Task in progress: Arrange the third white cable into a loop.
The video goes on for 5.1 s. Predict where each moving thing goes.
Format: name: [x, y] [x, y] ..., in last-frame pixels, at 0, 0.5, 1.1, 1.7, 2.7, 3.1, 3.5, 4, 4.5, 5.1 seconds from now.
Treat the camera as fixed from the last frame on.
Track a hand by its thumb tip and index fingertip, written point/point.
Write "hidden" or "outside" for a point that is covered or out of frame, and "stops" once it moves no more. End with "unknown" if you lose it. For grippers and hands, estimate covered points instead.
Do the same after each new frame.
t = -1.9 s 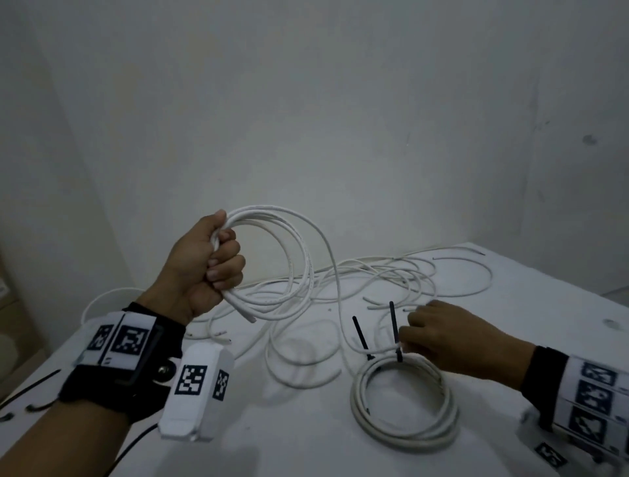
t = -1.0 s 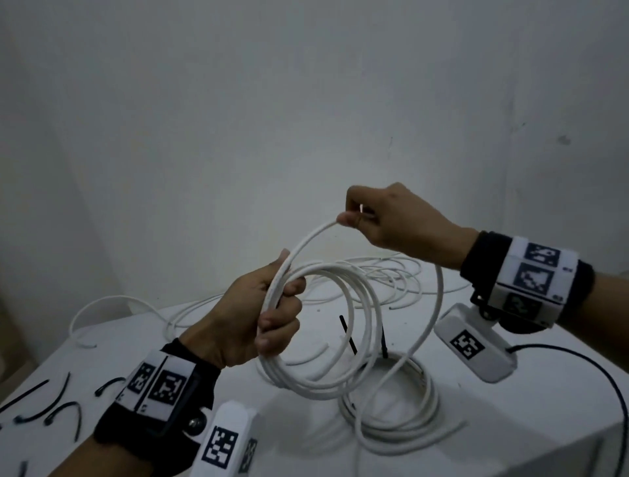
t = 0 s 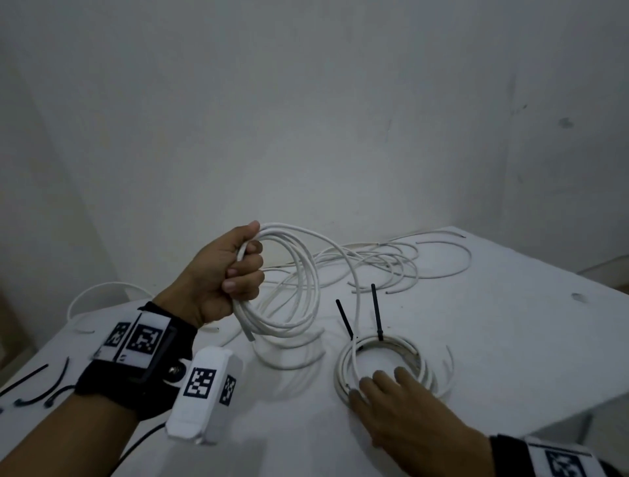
white cable: [280, 282] [281, 278] [341, 316] [324, 310] [301, 282] [301, 286] [305, 285] [257, 371] [235, 437] [209, 413]
left hand: [259, 221]/[248, 248] [257, 215]/[249, 243] [317, 244]/[309, 281] [314, 269]/[280, 269] [265, 248]/[261, 258] [317, 280]/[260, 231] [313, 287]/[315, 316] [240, 309]/[228, 341] [209, 371]/[194, 405] [145, 388]/[182, 371]
right hand: [383, 443]/[383, 426] [361, 371]/[374, 373] [323, 216]/[337, 234] [342, 228]/[336, 267] [340, 229]/[337, 236] [333, 239]/[335, 243] [309, 270]/[310, 271] [236, 321]/[259, 316] [213, 401]/[235, 385] [218, 366]/[227, 364]

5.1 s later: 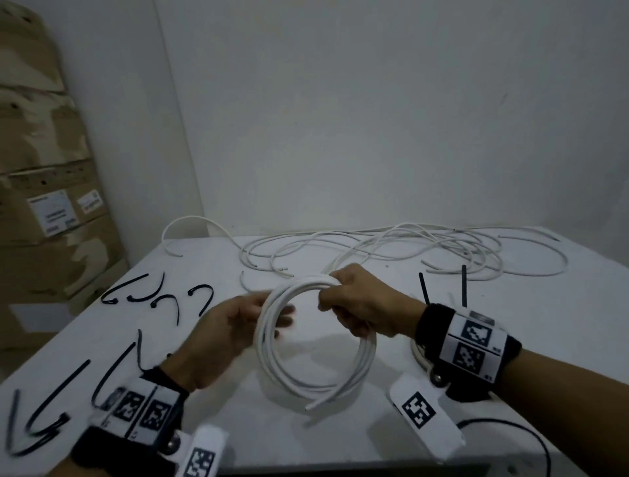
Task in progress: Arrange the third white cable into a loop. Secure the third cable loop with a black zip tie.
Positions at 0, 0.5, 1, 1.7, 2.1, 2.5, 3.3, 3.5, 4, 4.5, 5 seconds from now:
white cable: [314, 341] [252, 333] [174, 354] [78, 353] [186, 327] [305, 315] [347, 364] [335, 369] [351, 345] [351, 351] [352, 353]
black zip tie: [141, 358] [141, 358] [141, 358] [160, 357] [294, 290] [326, 332] [321, 272] [324, 296] [341, 298] [351, 309] [358, 314]
left hand: [264, 305]/[287, 300] [230, 299]/[226, 307] [183, 309]/[171, 325] [88, 304]/[77, 317] [185, 280]/[182, 294] [294, 248]/[303, 283] [334, 285]/[349, 316] [329, 287]/[342, 307] [336, 300]/[352, 291] [349, 310]/[353, 295] [345, 307]/[347, 292]
right hand: [323, 303]/[337, 303] [266, 312]/[285, 316] [187, 314]/[193, 322] [176, 359]/[186, 362] [314, 313]/[316, 315] [345, 357]/[346, 363] [339, 311]/[338, 296] [330, 337]/[327, 324] [349, 269]/[338, 265] [352, 277]/[343, 281] [358, 285]/[354, 294]

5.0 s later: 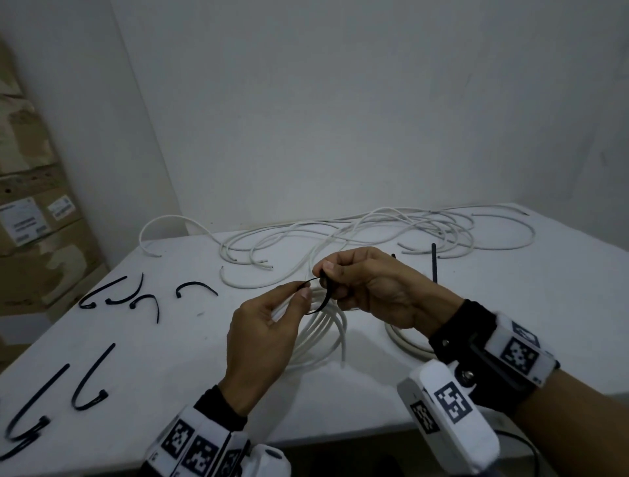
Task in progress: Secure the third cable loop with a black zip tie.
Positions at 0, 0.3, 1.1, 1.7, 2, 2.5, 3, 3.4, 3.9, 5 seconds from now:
white cable: [316, 332] [317, 314] [332, 320] [333, 332] [337, 334] [338, 341] [341, 342] [340, 340] [341, 343] [346, 349]
black zip tie: [322, 295] [326, 277] [338, 286] [340, 288] [348, 290] [350, 295] [353, 303] [346, 303] [336, 291] [333, 272]
left hand: [307, 289]/[311, 275] [311, 268]/[314, 262] [328, 264]/[337, 256] [327, 270]/[337, 272] [333, 276]/[346, 276] [338, 280]/[350, 284] [342, 284]/[351, 282] [341, 278]/[352, 281] [318, 271]/[338, 286] [331, 284]/[348, 286]
right hand: [320, 268]/[316, 276] [327, 250]/[316, 258] [336, 253]/[325, 262] [345, 257]/[337, 259] [348, 255]/[338, 259] [351, 262]/[340, 268] [351, 272]/[339, 279] [339, 274]/[329, 277] [327, 256]/[332, 264] [322, 253]/[330, 259]

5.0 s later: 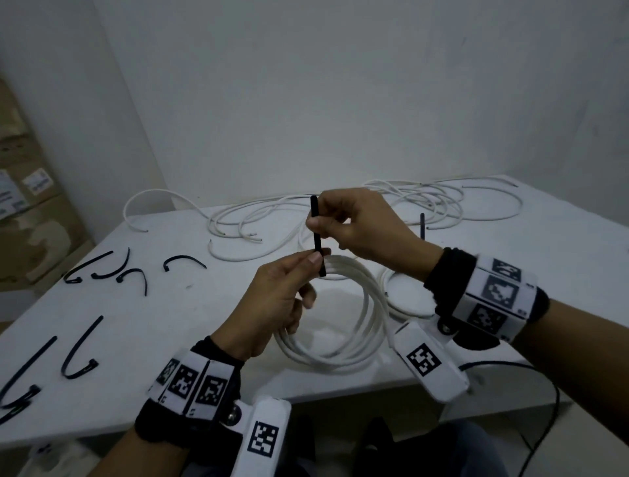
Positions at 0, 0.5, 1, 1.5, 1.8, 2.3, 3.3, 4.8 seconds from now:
white cable: [332, 313] [334, 308] [329, 303] [338, 307] [326, 270] [368, 261] [538, 285] [526, 288]
black zip tie: [317, 236] [318, 223] [317, 216] [323, 218] [291, 187] [349, 178] [518, 234] [509, 237]
left hand: [317, 250]/[334, 252] [324, 252]/[327, 258] [327, 245]/[316, 257] [330, 242]/[329, 253] [301, 207]/[295, 216] [344, 246]/[344, 260] [498, 311]/[498, 274] [490, 297]/[511, 287]
right hand: [308, 219]/[316, 226] [310, 215]/[317, 222] [311, 205]/[321, 213] [312, 204]/[327, 210] [334, 226]/[328, 218] [386, 221]/[401, 234] [538, 265]/[565, 272] [550, 289]/[556, 288]

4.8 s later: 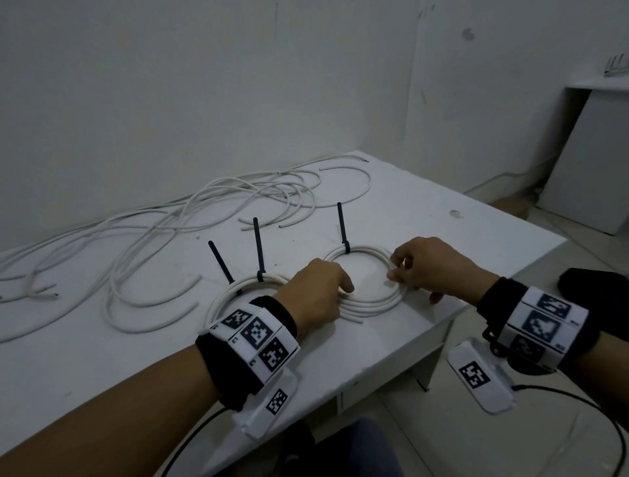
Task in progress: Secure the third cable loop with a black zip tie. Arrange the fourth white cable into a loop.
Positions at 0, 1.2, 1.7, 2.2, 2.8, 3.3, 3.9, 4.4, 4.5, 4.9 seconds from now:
white cable: [364, 281] [352, 289] stops
white cable: [152, 239] [118, 243] [129, 243] [108, 76] [96, 84] [153, 174] [132, 225] [124, 278] [131, 284] [126, 274]
left hand: [331, 302]/[352, 283] [76, 280]/[79, 278] [117, 249]/[98, 240] [1, 102]/[17, 119] [87, 167]/[105, 185] [121, 172]/[115, 197] [71, 199]/[98, 237] [68, 197]/[71, 230] [85, 197]/[86, 231] [47, 193]/[79, 229]
right hand: [385, 275]/[392, 272] [147, 235]/[144, 240] [124, 215]/[124, 214] [210, 70]/[218, 70] outside [224, 126]/[236, 123] [187, 148]/[212, 174] [151, 228]/[169, 122] [128, 233]/[139, 144] [127, 183]/[146, 208]

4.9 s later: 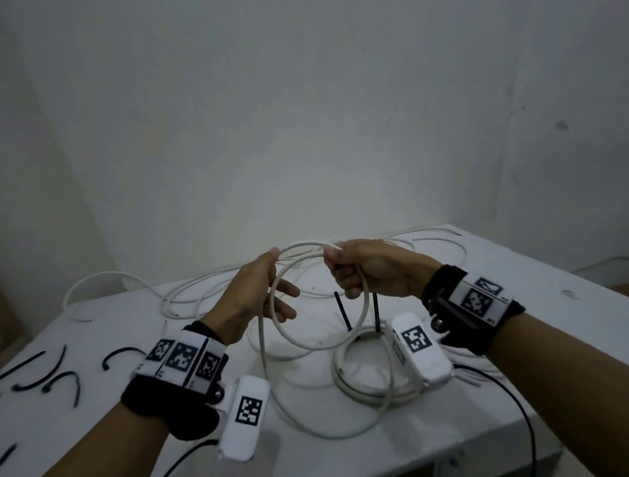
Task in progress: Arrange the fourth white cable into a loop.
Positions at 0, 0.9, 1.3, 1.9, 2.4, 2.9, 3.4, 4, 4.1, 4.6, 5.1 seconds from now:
white cable: [318, 305] [310, 299] [284, 279] [260, 267] [290, 328] [292, 338] [299, 341] [296, 339] [293, 335] [279, 345] [204, 389]
left hand: [275, 248]/[285, 272] [270, 273]/[285, 278] [245, 244]/[255, 256] [210, 243]/[222, 254] [226, 287]/[236, 304] [248, 302]/[259, 322] [264, 293]/[274, 317] [273, 304]/[260, 301] [270, 304]/[258, 312] [247, 304]/[251, 328] [187, 321]/[196, 332]
right hand: [322, 245]/[334, 262] [324, 248]/[327, 261] [319, 272]/[332, 273] [294, 416]/[309, 451] [362, 363]/[371, 336] [345, 322]/[334, 290] [332, 299]/[317, 292] [310, 293]/[300, 299] [308, 291]/[300, 295] [291, 283]/[287, 309] [204, 321]/[201, 349]

